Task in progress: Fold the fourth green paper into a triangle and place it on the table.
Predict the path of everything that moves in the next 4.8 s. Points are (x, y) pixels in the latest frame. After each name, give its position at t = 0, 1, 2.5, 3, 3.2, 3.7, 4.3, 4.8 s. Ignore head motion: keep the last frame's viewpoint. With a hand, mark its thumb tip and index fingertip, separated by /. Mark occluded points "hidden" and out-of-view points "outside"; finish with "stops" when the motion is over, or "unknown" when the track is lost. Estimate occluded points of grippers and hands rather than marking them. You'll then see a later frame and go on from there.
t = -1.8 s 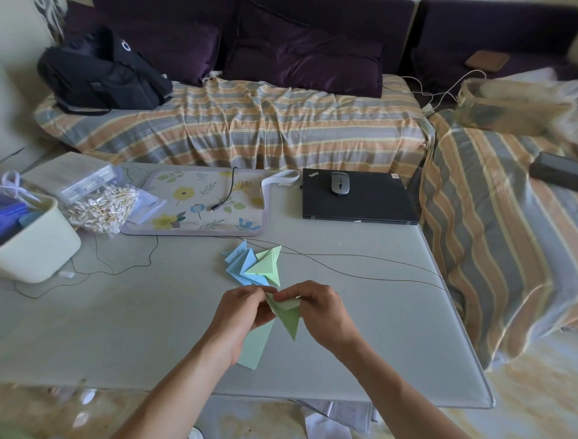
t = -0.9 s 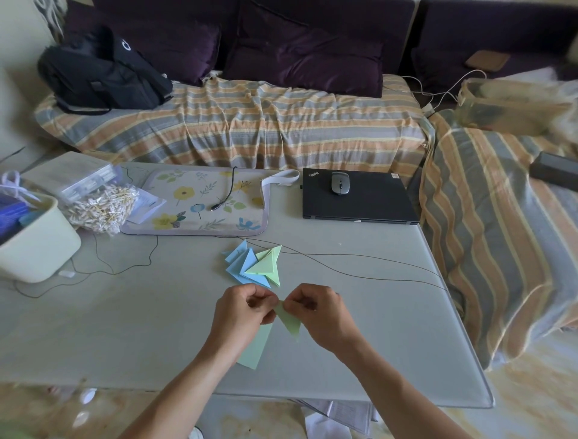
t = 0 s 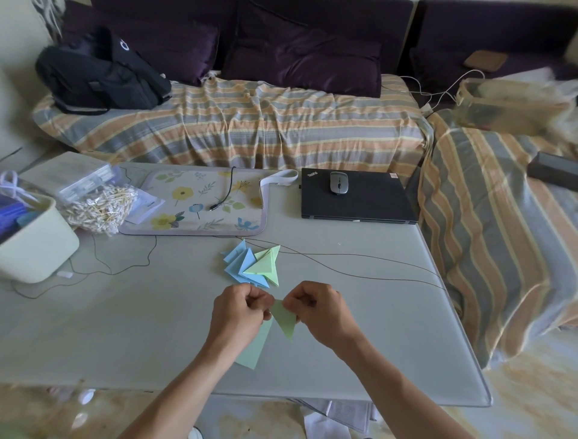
green paper folded into a triangle: (284, 317) (286, 319) (285, 316) (287, 309) (286, 309) (274, 303) (269, 292) (269, 294)
left hand: (267, 297)/(269, 303) (283, 307)/(282, 314) (274, 304)/(278, 311) (276, 300)/(271, 312) (275, 302)/(270, 309) (265, 281)/(263, 289) (280, 302)/(278, 308) (264, 306)/(274, 309)

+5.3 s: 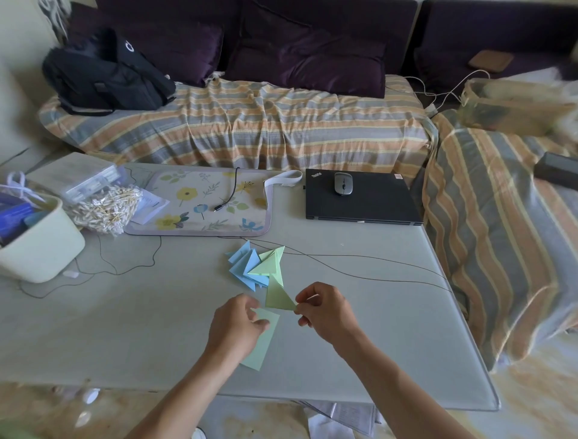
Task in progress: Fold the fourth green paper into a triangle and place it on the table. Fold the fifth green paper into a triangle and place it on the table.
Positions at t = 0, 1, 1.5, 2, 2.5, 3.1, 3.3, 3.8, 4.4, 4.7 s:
green paper folded into a triangle: (277, 297) (267, 268) stops
light green paper sheet: (261, 339) (246, 328) (249, 322) (272, 313) (292, 314) (290, 320) (286, 320) (289, 315) (289, 305) (292, 303)
left hand: (266, 320)/(257, 306) (253, 345)/(227, 319) (246, 330)/(234, 320) (275, 306)/(270, 318) (271, 294)/(272, 291) (289, 298)/(291, 302) (283, 310)/(286, 313) (293, 330)/(285, 329) (293, 318)/(292, 315) (288, 301)/(287, 305)
right hand: (305, 310)/(300, 305) (288, 285)/(283, 281) (275, 299)/(276, 311) (287, 305)/(292, 308) (300, 303)/(304, 302) (295, 316)/(297, 306) (312, 308)/(291, 289) (305, 312)/(304, 313) (303, 313)/(305, 319) (309, 307)/(310, 311)

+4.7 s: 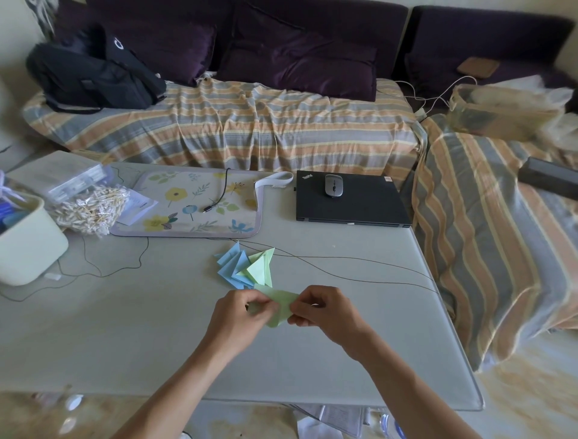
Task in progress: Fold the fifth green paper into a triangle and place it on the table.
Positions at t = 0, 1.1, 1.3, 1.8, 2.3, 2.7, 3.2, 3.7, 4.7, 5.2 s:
light green paper sheet: (278, 306) (275, 326) (275, 325) (292, 316) (286, 322) (284, 322) (285, 323) (282, 325) (291, 311) (297, 330)
left hand: (276, 303)/(275, 307) (282, 305)/(284, 308) (277, 303)/(280, 306) (277, 308)/(283, 313) (275, 292)/(276, 292) (273, 287)/(274, 286) (273, 288)/(273, 286) (268, 285)/(269, 296) (282, 305)/(286, 306) (287, 321)/(291, 323)
right hand: (297, 309)/(298, 313) (289, 306)/(293, 312) (288, 303)/(292, 294) (289, 301)/(291, 312) (281, 308)/(284, 319) (280, 310)/(285, 321) (280, 311)/(284, 321) (277, 312)/(281, 322) (286, 298)/(289, 311) (294, 291)/(295, 300)

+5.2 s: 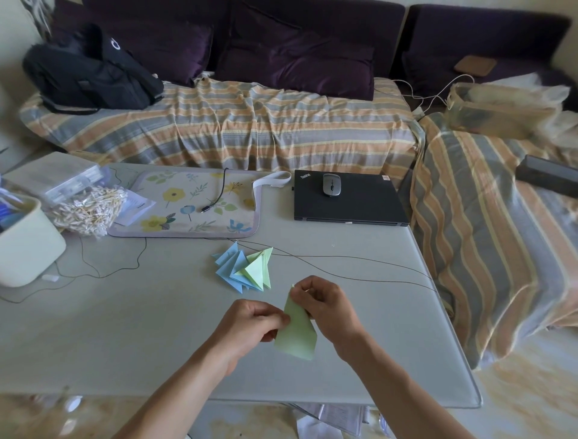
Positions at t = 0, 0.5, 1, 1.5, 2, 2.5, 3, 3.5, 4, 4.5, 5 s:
light green paper sheet: (295, 329) (289, 321) (285, 315) (279, 305) (277, 327) (290, 335) (287, 327) (290, 294) (279, 295) (280, 304) (284, 316)
left hand: (285, 320)/(289, 322) (278, 312)/(283, 314) (275, 306)/(278, 308) (270, 299)/(271, 303) (267, 291)/(266, 294) (273, 295)/(275, 300) (271, 305)/(270, 306) (277, 316)/(272, 317) (260, 302)/(265, 302) (254, 279)/(266, 294) (276, 302)/(273, 301)
right hand: (292, 290)/(293, 299) (288, 293)/(292, 303) (288, 296)/(291, 305) (290, 298)/(291, 307) (286, 313)/(285, 318) (281, 307)/(287, 315) (291, 307)/(293, 313) (289, 308)/(298, 298) (293, 302)/(292, 289) (302, 305)/(287, 298) (293, 295)/(285, 299)

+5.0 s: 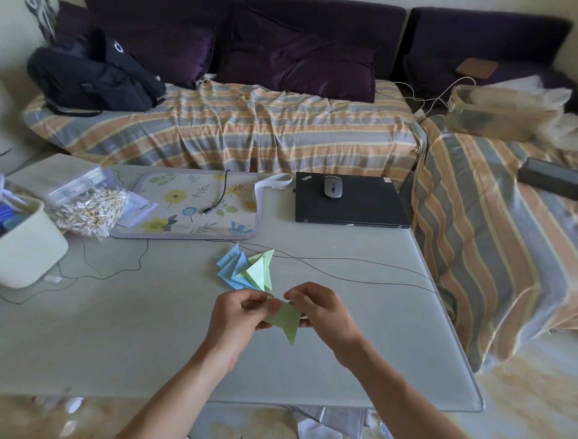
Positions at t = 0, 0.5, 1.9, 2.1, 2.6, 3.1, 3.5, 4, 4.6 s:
light green paper sheet: (285, 318) (280, 316) (280, 316) (282, 318) (282, 312) (282, 307) (283, 304) (282, 313) (273, 323)
left hand: (277, 304)/(274, 303) (266, 295)/(272, 298) (269, 295)/(275, 298) (276, 302)/(281, 307) (280, 304)/(284, 307) (256, 319)/(276, 292) (273, 295)/(277, 296) (274, 298)/(276, 303) (274, 301)/(273, 304)
right hand: (294, 297)/(286, 301) (292, 303)/(290, 314) (289, 307)/(290, 315) (289, 306)/(290, 315) (291, 305)/(292, 311) (293, 301)/(292, 306) (293, 300)/(292, 305) (291, 286)/(283, 303) (280, 303)/(283, 309)

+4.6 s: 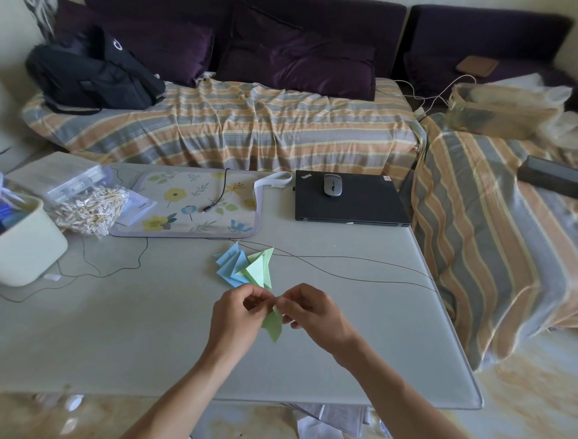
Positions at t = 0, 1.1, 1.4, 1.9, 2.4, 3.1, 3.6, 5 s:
light green paper sheet: (273, 321) (284, 326) (287, 320) (286, 321) (277, 309) (277, 316) (283, 330) (276, 310)
right hand: (279, 301)/(282, 307) (290, 305)/(295, 305) (288, 306)/(280, 308) (288, 297)/(288, 303) (291, 302)/(288, 307) (287, 307)/(288, 312) (283, 308)/(283, 313) (294, 303)/(294, 310)

